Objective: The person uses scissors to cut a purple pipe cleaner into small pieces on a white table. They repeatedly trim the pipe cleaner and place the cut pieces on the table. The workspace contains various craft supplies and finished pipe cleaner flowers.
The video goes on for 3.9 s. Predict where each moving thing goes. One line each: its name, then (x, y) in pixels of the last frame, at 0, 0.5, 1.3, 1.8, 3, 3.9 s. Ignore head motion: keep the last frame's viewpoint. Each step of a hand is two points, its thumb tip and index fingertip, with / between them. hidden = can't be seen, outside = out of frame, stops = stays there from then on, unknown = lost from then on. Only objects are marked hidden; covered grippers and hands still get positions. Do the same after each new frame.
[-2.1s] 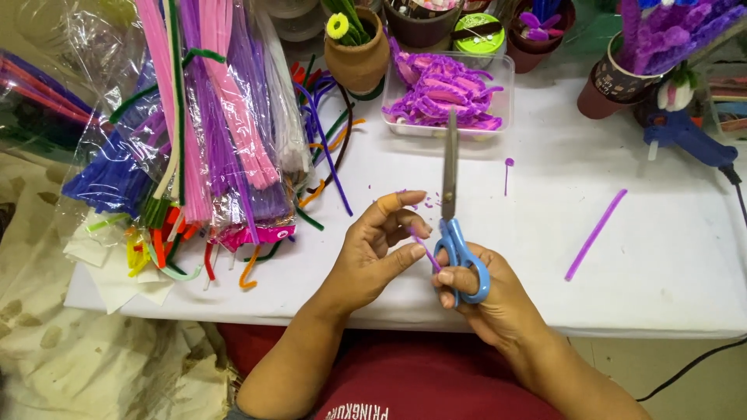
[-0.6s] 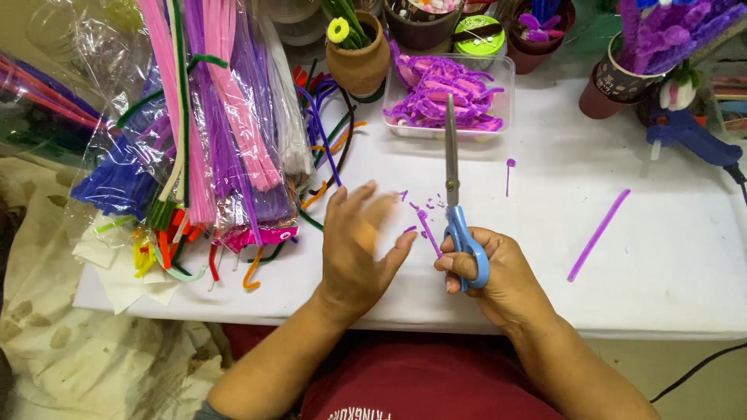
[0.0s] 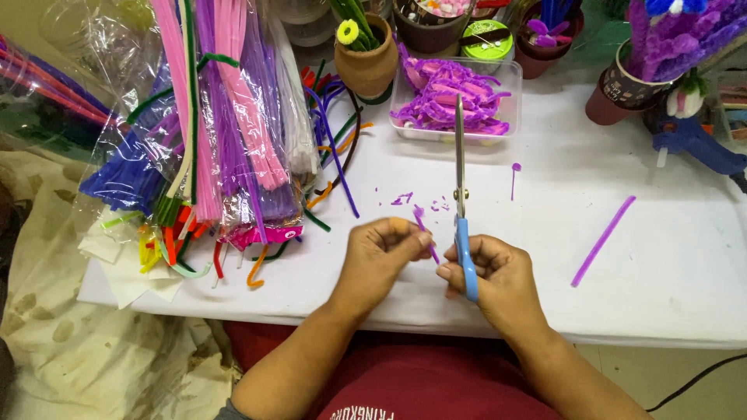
blue-handled scissors: (461, 203) (471, 281) (465, 276) (465, 273) (470, 268) (470, 268)
short purple pipe cleaner with coiled tip: (427, 237) (396, 199) (398, 197) (398, 198) (397, 205) (396, 207)
left hand: (431, 236)/(428, 235) (393, 196)/(392, 198) (395, 195)/(401, 199) (397, 195)/(404, 198) (382, 188)/(382, 189) (383, 191)/(383, 194)
right hand: (439, 271)/(446, 259) (465, 341)/(493, 334) (460, 324)/(489, 322) (462, 317)/(499, 326) (469, 300)/(508, 318) (469, 299)/(509, 320)

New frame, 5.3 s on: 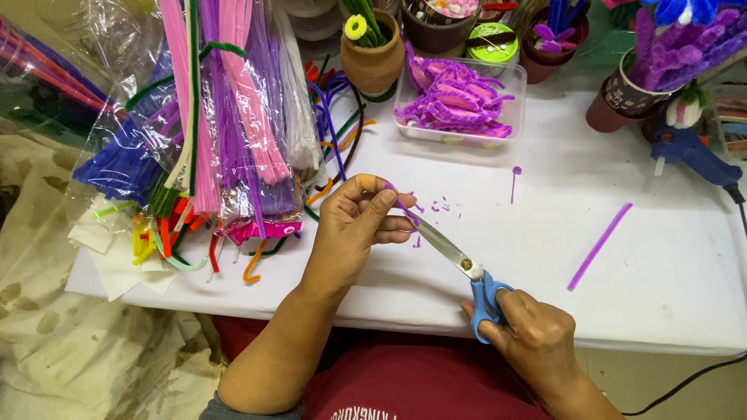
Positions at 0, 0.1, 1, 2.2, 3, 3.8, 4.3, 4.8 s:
left hand: (392, 193)/(391, 195) (391, 193)/(392, 195) (399, 199)/(400, 200) (401, 198)/(400, 202) (402, 199)/(402, 204) (403, 198)/(403, 205) (403, 198)/(403, 204) (382, 185)/(387, 195)
right hand: (466, 297)/(501, 331) (467, 301)/(506, 321) (468, 298)/(505, 319) (467, 300)/(506, 318) (469, 297)/(507, 317) (470, 299)/(508, 319) (472, 300)/(510, 323) (467, 315)/(500, 323)

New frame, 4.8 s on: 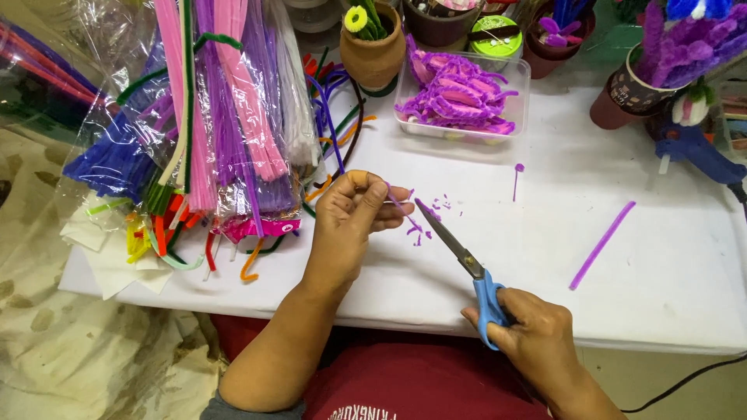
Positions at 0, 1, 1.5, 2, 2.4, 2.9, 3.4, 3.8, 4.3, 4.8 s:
blue-handled scissors: (474, 267) (462, 294) (464, 295) (466, 294) (468, 290) (474, 280) stops
left hand: (382, 183)/(387, 192) (379, 177)/(382, 185) (384, 175)/(387, 185) (385, 176)/(387, 181) (400, 190)/(395, 184) (397, 192)/(398, 194) (398, 191)/(400, 194) (398, 194)/(399, 196) (401, 193)/(402, 197) (404, 194)/(405, 196)
right hand: (467, 313)/(500, 321) (487, 362)/(493, 356) (490, 364)/(494, 355) (485, 362)/(503, 355) (471, 356)/(495, 349) (469, 325)/(510, 333) (470, 322)/(514, 333) (463, 338)/(512, 340) (469, 325)/(512, 333) (468, 322)/(509, 329)

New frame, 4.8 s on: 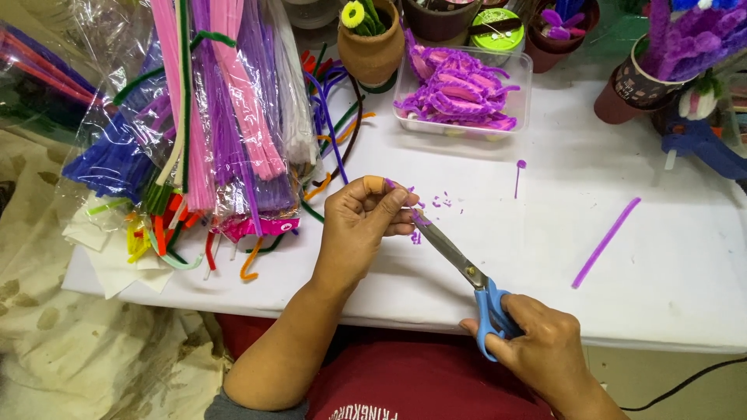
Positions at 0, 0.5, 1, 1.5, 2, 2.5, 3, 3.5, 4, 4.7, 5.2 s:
left hand: (403, 193)/(404, 195) (403, 195)/(404, 196) (409, 199)/(410, 200) (406, 197)/(404, 189) (398, 192)/(403, 188) (401, 191)/(408, 190) (405, 196)/(411, 192) (408, 197)/(414, 193) (409, 199)/(417, 195) (399, 190)/(403, 193) (378, 180)/(379, 184)
right hand: (469, 321)/(510, 328) (469, 320)/(513, 333) (467, 321)/(513, 331) (469, 318)/(511, 329) (475, 310)/(515, 325) (476, 307)/(512, 322) (474, 307)/(515, 323) (475, 305)/(512, 321) (474, 305)/(513, 321) (471, 330)/(503, 333) (456, 347)/(480, 345)

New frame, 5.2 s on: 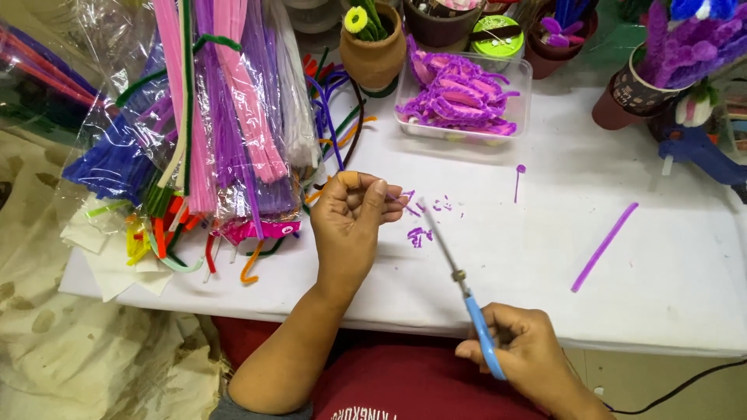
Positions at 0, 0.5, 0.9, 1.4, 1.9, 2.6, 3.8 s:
blue-handled scissors: (463, 286) (503, 222) (496, 195) (513, 187) (524, 158) (505, 171) (493, 278)
short purple pipe cleaner with coiled tip: (403, 203) (420, 207) (433, 231) (439, 230) (478, 227) (446, 215) (412, 200)
left hand: (380, 183)/(381, 187) (396, 193)/(395, 197) (416, 212)/(415, 212) (445, 246)/(428, 199) (439, 280)/(436, 206) (443, 228)/(431, 191) (411, 196)/(407, 180)
right hand: (456, 350)/(480, 348) (466, 280)/(475, 267) (451, 252)/(461, 239) (460, 241)/(471, 232) (471, 223)/(485, 216) (460, 234)/(473, 225) (483, 318)/(523, 325)

